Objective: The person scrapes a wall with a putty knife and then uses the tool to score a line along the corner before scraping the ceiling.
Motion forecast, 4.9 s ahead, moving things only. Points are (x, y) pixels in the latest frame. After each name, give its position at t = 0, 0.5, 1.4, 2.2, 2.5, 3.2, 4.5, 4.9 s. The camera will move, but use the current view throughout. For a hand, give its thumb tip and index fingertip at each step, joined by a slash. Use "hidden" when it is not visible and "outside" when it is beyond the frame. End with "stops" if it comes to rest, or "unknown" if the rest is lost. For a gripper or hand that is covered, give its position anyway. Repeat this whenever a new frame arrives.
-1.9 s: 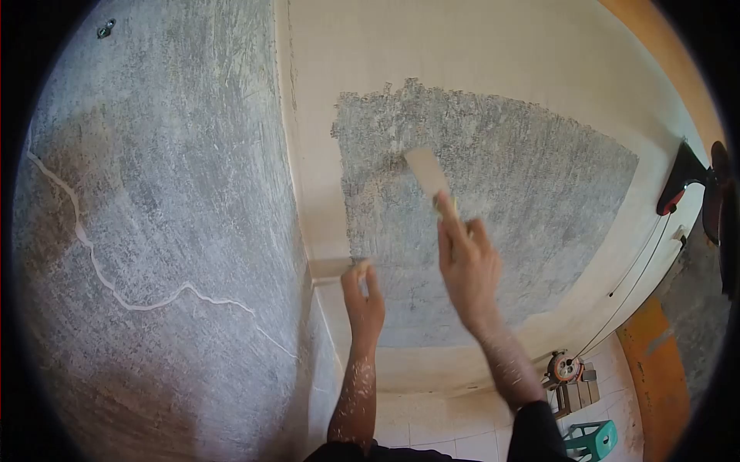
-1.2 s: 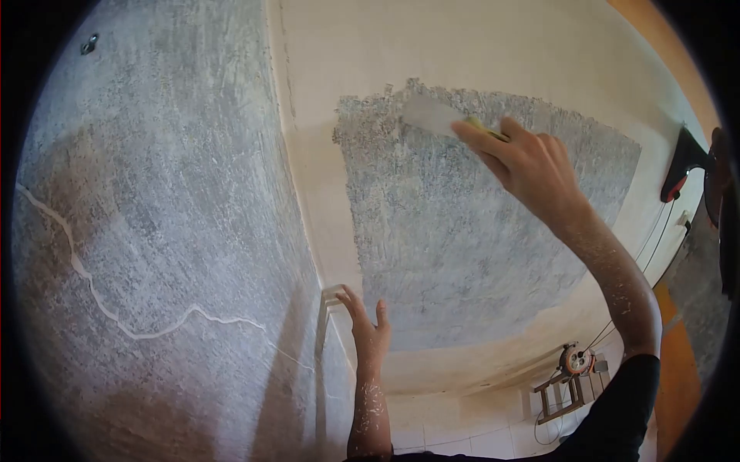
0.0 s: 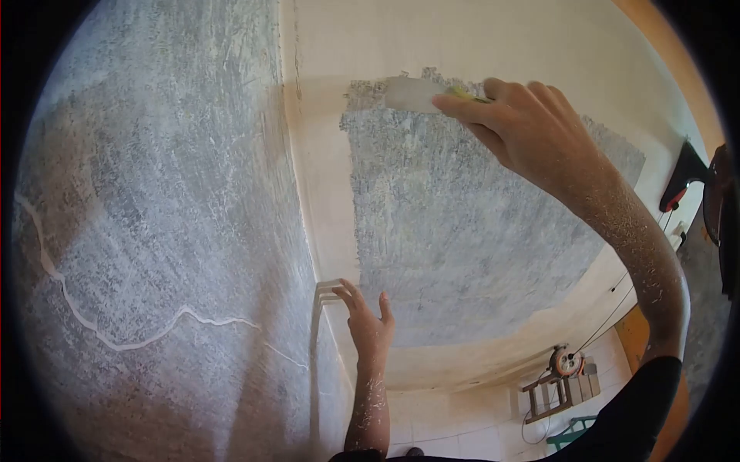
putty knife with yellow-green handle: (437, 98) (427, 100) (451, 216) (407, 255) (400, 164) (377, 125) (411, 120) (431, 125)
left hand: (383, 297)/(340, 283) (384, 294)/(341, 279) (389, 330)/(375, 317) (414, 271)/(418, 278) (402, 188)/(378, 170) (389, 148)/(359, 133) (422, 139)/(392, 126) (445, 140)/(408, 130)
right hand: (474, 124)/(462, 111) (463, 121)/(455, 113) (464, 250)/(466, 222) (458, 330)/(471, 300) (518, 292)/(525, 281) (551, 275)/(562, 265) (551, 281)/(561, 268) (548, 283)/(559, 270)

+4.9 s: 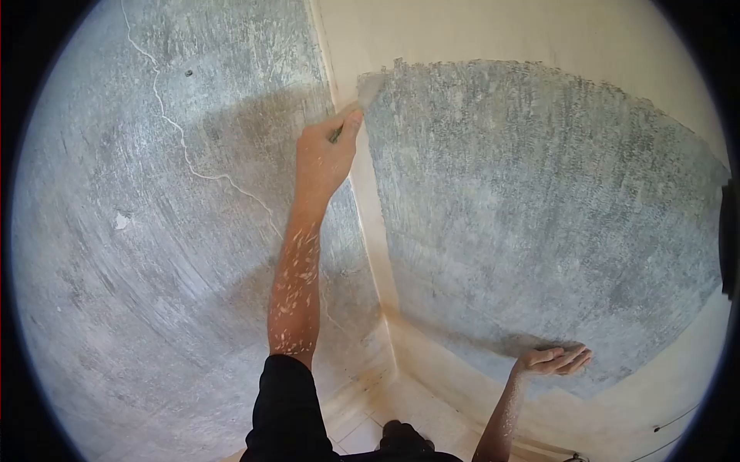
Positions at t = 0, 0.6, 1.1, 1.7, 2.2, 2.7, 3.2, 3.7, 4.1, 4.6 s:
putty knife with yellow-green handle: (361, 104) (373, 104) (346, 107) (360, 90) (370, 96) (397, 145) (395, 146) (387, 113) (402, 304) (388, 277)
left hand: (358, 113)/(351, 109) (378, 114)/(370, 113) (348, 114)/(346, 104) (355, 110)/(360, 88) (361, 118)/(366, 98) (388, 170)/(392, 148) (396, 168)/(392, 152) (391, 131)/(384, 115) (404, 316)/(400, 301) (387, 294)/(386, 279)
right hand: (564, 350)/(587, 344) (566, 352)/(589, 346) (562, 350)/(587, 344) (583, 330)/(609, 317) (582, 330)/(609, 315) (584, 328)/(609, 318) (569, 330)/(605, 316) (565, 330)/(606, 318) (565, 327)/(606, 316) (552, 326)/(602, 316)

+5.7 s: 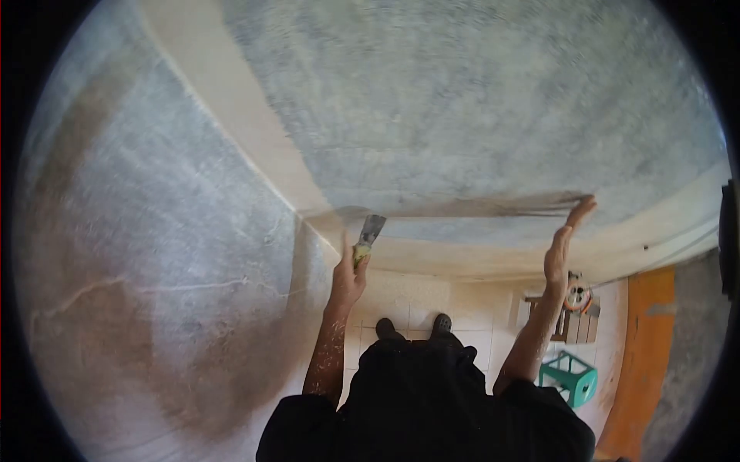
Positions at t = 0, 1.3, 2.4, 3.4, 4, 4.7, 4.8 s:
putty knife with yellow-green handle: (367, 238) (537, 254) (541, 253) (539, 254) (541, 256) (523, 258) (524, 260)
left hand: (365, 256)/(348, 231) (535, 262)/(529, 276) (539, 262)/(529, 276) (541, 262)/(529, 273) (540, 264)/(528, 277) (520, 265)/(510, 279) (523, 266)/(513, 278)
right hand: (567, 228)/(593, 202) (609, 234)/(626, 213) (612, 236)/(627, 212) (630, 248)/(637, 218) (632, 249)/(640, 220) (607, 236)/(628, 219) (611, 233)/(627, 223)

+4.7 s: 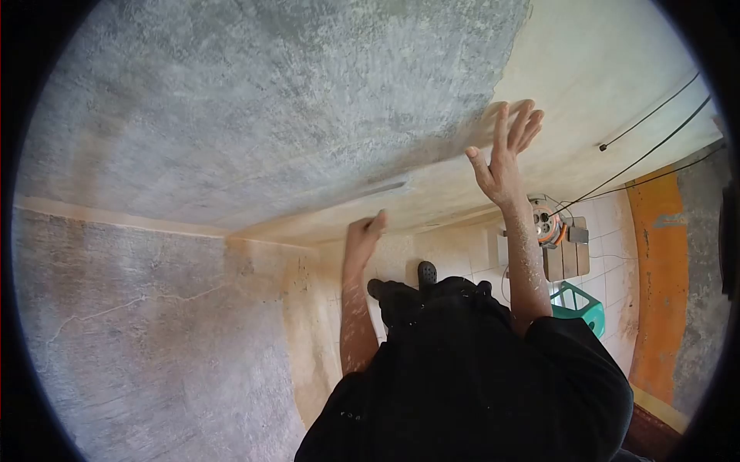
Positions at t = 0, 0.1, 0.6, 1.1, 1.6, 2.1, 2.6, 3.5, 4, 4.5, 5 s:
putty knife with yellow-green handle: (387, 207) (390, 208) (405, 205) (395, 209) (393, 212) (400, 209) (400, 209) (385, 216) stops
left hand: (377, 218)/(379, 235) (384, 216)/(385, 233) (400, 214)/(397, 226) (388, 219)/(389, 234) (386, 221)/(389, 236) (392, 219)/(385, 229) (397, 216)/(389, 228) (391, 222)/(386, 237) stops
right hand: (470, 146)/(503, 106) (474, 139)/(498, 114) (485, 125)/(468, 145) (486, 121)/(469, 145) (486, 120)/(469, 145) (484, 119)/(468, 143) stops

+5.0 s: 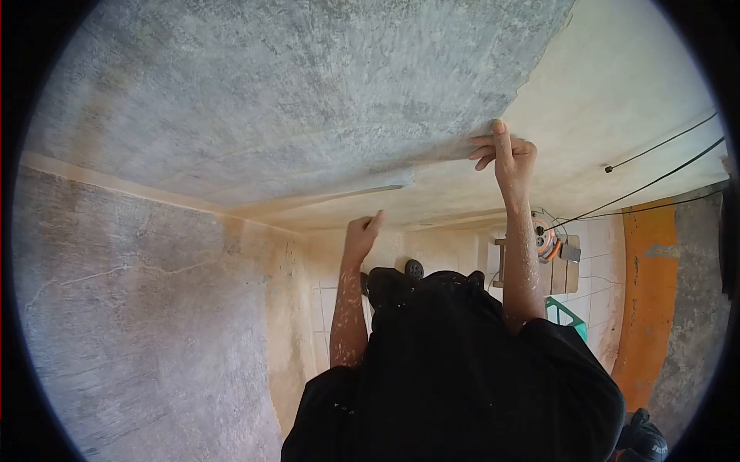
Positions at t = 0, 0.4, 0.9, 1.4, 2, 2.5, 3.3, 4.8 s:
putty knife with yellow-green handle: (385, 208) (393, 211) (414, 203) (401, 203) (399, 208) (427, 201) (394, 211) (386, 202)
left hand: (388, 210)/(381, 229) (391, 219)/(384, 236) (410, 209)/(400, 225) (395, 208)/(391, 224) (396, 215)/(387, 234) (422, 210)/(412, 223) (389, 210)/(395, 224) (237, 161)/(237, 154)
right hand: (496, 120)/(478, 141) (496, 122)/(475, 145) (494, 121)/(475, 141) (492, 120)/(475, 142) (490, 122)/(473, 142) (488, 124)/(476, 143) (427, 212)/(417, 215) (383, 210)/(367, 225)

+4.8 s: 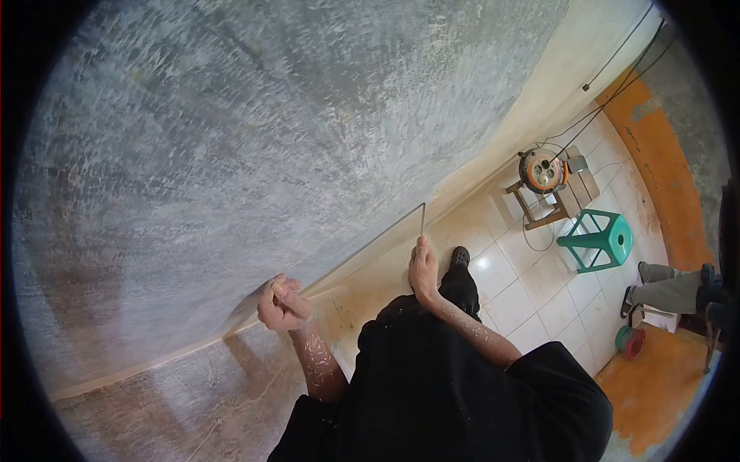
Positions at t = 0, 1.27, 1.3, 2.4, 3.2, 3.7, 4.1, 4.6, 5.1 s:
putty knife with yellow-green handle: (422, 230) (437, 216) (436, 219) (436, 219) (437, 220) (436, 222) (434, 222) (432, 225) (421, 231)
left hand: (279, 284)/(273, 277) (278, 286)/(278, 279) (278, 287)/(278, 279) (277, 286)/(278, 277) (276, 291)/(277, 278) (277, 289)/(277, 279) (276, 288)/(276, 279) (340, 279)/(343, 275) (429, 238)/(423, 241)
right hand: (424, 239)/(417, 259) (436, 226)/(425, 250) (437, 226)/(426, 250) (438, 223)/(428, 249) (438, 227)/(430, 252) (435, 232)/(430, 254) (434, 230)/(428, 250) (432, 232)/(425, 251) (424, 232)/(426, 236)

